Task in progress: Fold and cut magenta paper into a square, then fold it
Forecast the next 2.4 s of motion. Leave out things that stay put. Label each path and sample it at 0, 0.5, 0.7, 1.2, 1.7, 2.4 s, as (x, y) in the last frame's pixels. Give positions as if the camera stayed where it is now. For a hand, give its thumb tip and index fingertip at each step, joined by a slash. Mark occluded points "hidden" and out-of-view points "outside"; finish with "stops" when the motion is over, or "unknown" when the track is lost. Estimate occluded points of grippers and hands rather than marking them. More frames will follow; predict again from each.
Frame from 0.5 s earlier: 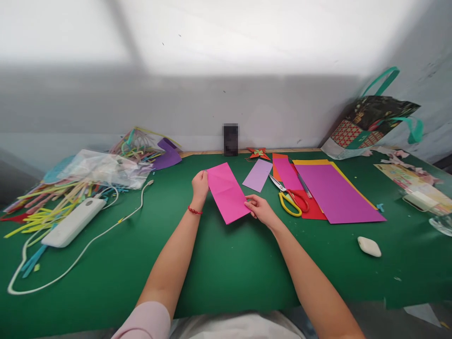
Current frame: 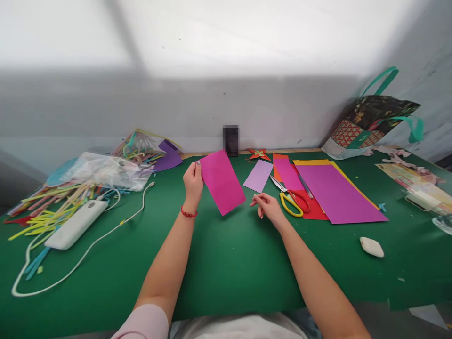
magenta paper sheet: (222, 182) (268, 202) (266, 199) (261, 201) (261, 201) (263, 206)
left hand: (199, 163)/(203, 174) (271, 231)/(272, 235) (262, 211)/(268, 203) (249, 195)/(249, 198) (250, 197)/(249, 201) (254, 200)/(250, 204)
right hand: (253, 196)/(253, 202) (272, 188)/(267, 186) (274, 185)/(268, 181) (269, 187)/(262, 183) (272, 185)/(263, 183) (273, 185)/(263, 185)

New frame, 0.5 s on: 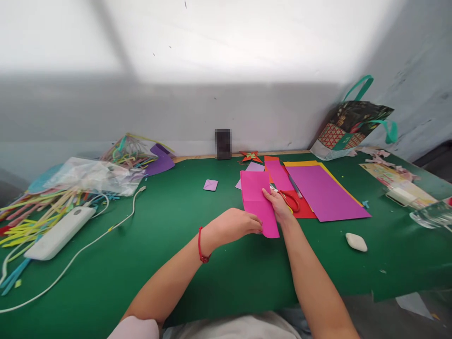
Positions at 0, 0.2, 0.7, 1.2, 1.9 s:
left hand: (261, 231)/(262, 235) (252, 211)/(258, 203) (241, 197)/(241, 200) (242, 199)/(240, 202) (245, 202)/(241, 205)

